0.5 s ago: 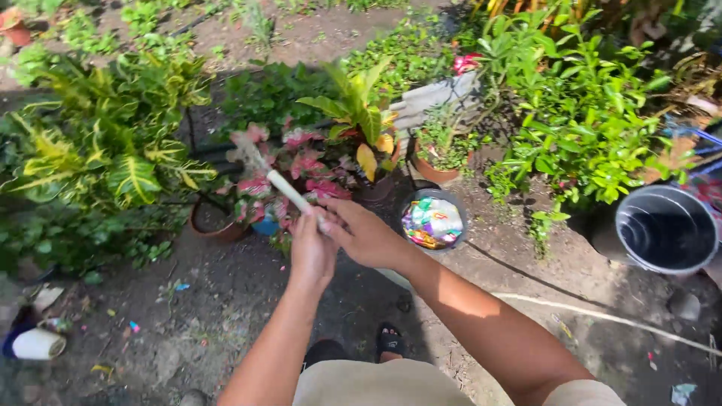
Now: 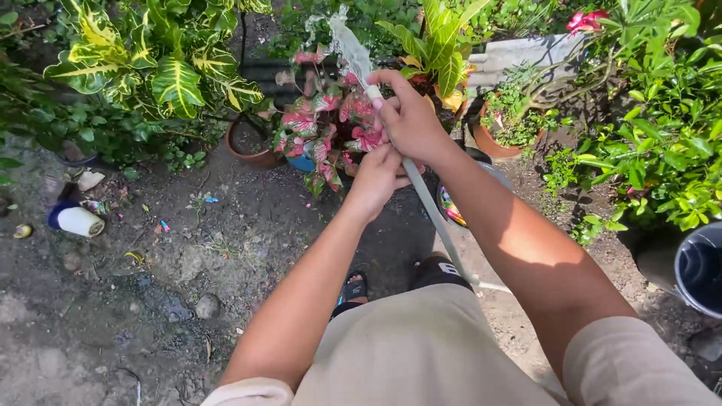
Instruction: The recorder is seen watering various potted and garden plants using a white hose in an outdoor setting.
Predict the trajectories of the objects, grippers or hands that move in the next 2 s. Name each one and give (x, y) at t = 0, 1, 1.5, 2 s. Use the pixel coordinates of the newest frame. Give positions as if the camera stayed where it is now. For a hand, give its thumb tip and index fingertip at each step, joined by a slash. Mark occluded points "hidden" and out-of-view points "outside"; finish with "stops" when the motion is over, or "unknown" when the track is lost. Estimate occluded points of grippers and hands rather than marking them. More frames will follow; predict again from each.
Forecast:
white garden hose: (429, 205) (477, 123) (469, 114) (467, 115)
left hand: (398, 148)/(414, 150) (327, 102)/(319, 99) (301, 125)/(292, 119) (303, 134)/(294, 125)
right hand: (376, 103)/(368, 83) (401, 62)/(394, 53) (397, 50)/(390, 40) (388, 46)/(379, 37)

